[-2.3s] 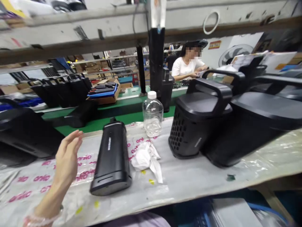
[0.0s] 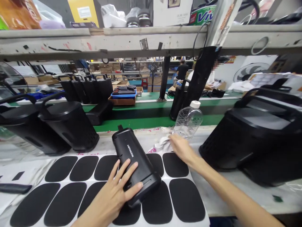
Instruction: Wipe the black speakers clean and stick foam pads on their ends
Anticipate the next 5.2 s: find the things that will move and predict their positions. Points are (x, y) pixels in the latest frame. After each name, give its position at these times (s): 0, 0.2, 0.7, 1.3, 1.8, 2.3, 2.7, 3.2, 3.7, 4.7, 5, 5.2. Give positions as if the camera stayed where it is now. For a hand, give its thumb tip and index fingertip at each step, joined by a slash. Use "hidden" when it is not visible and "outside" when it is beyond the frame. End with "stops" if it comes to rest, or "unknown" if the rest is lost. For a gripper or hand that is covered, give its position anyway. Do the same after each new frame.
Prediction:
black speaker with handle: (135, 165) (136, 165) (141, 158) (143, 156) (144, 153) (144, 153) (144, 153) (144, 153) (141, 157) (163, 138) (163, 136) (162, 135)
black foam pad with square hole: (176, 165) (176, 165) (176, 165) (176, 162) (179, 161) (231, 172) (190, 157) (179, 173) (190, 157) (191, 143) (180, 137) (178, 136)
white cloth: (190, 146) (191, 138) (197, 150) stops
left hand: (119, 190)/(141, 184) (116, 186)/(140, 183) (120, 172)/(134, 171) (121, 171)/(126, 159) (175, 204)/(172, 175) (190, 202)/(176, 164) (179, 160)/(174, 166) (168, 179)/(166, 186) (129, 176)/(163, 164) (163, 152)/(162, 119) (164, 148)/(163, 118) (165, 150)/(164, 117)

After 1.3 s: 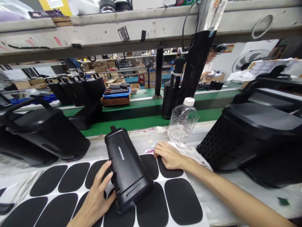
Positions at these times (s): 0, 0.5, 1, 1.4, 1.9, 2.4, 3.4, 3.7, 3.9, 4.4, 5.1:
black speaker with handle: (127, 169) (126, 168) (126, 168) (126, 168) (126, 168) (127, 169) (150, 147) (148, 145) (146, 145) stops
black foam pad with square hole: (170, 167) (172, 168) (230, 186) (177, 175) (165, 194) (181, 169) (179, 155) (165, 149) (164, 147) (161, 146) (160, 146)
left hand: (111, 181)/(112, 171) (170, 213)/(166, 183) (185, 215)/(169, 171) (165, 177)/(161, 181) (153, 201)/(152, 206) (115, 190)/(153, 175) (153, 160)/(148, 124) (153, 156)/(148, 123) (154, 159)/(148, 122) (152, 158)/(147, 123) (152, 157)/(145, 123)
right hand: (166, 158)/(157, 160) (172, 160)/(170, 165) (235, 173)/(243, 173) (198, 179)/(199, 171) (177, 176)/(171, 162) (198, 164)/(203, 168) (193, 144)/(201, 146) (180, 139)/(190, 140) (178, 137)/(188, 138) (175, 137)/(186, 137) (175, 137)/(184, 137)

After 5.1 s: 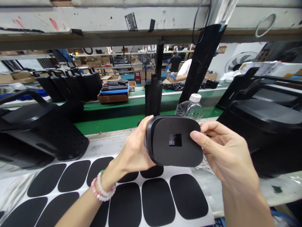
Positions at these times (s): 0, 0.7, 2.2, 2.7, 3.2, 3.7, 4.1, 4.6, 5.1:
black speaker with handle: (157, 140) (157, 140) (167, 144) (162, 141) (171, 170) (130, 151) (126, 151) (145, 161) (146, 156)
black foam pad with square hole: (177, 141) (176, 142) (178, 145) (169, 143) (183, 188) (88, 222) hidden hidden hidden
white cloth: (205, 164) (205, 164) (205, 164) (205, 164) (205, 164) (205, 164) (202, 158) (175, 141) (113, 178)
left hand: (162, 153)/(157, 118) (161, 154)/(156, 118) (161, 154)/(159, 120) (157, 154)/(153, 120) (151, 175)/(162, 137) (79, 199)/(101, 156) (87, 166)/(93, 161) (106, 161)/(114, 157) (106, 161)/(119, 158)
right hand: (191, 132)/(199, 131) (190, 133)/(198, 133) (184, 134)/(208, 99) (181, 138)/(185, 115) unknown

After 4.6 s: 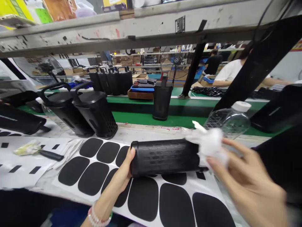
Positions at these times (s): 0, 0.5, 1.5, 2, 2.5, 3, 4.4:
black speaker with handle: (166, 158) (167, 154) (171, 159) (172, 161) (174, 158) (179, 171) (180, 177)
white cloth: (210, 145) (144, 158) (160, 166) (158, 177) (211, 175) (243, 189) (225, 172)
right hand: (208, 158)/(207, 143) (142, 177)/(134, 162) (163, 186)/(154, 165) (167, 191)/(157, 171) (213, 183)/(217, 171) (245, 188)/(256, 185) (240, 179)/(232, 160)

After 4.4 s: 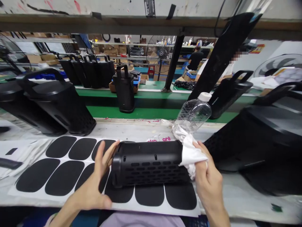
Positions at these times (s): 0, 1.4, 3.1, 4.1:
black speaker with handle: (150, 164) (154, 167) hidden (155, 134)
white cloth: (191, 154) hidden (149, 140) (200, 122)
left hand: (116, 195)/(101, 140) (117, 187)/(123, 143) unknown

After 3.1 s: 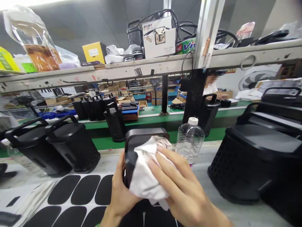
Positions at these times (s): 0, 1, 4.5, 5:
black speaker with handle: hidden (156, 164) hidden (118, 157)
white cloth: (149, 172) (188, 149) (180, 125) (173, 133)
clear plastic bottle with white cap: (189, 142) (189, 142) (185, 146) (156, 117)
right hand: (171, 179)/(153, 163) (185, 152)/(176, 147) (186, 124)/(181, 122) (177, 116)/(177, 116)

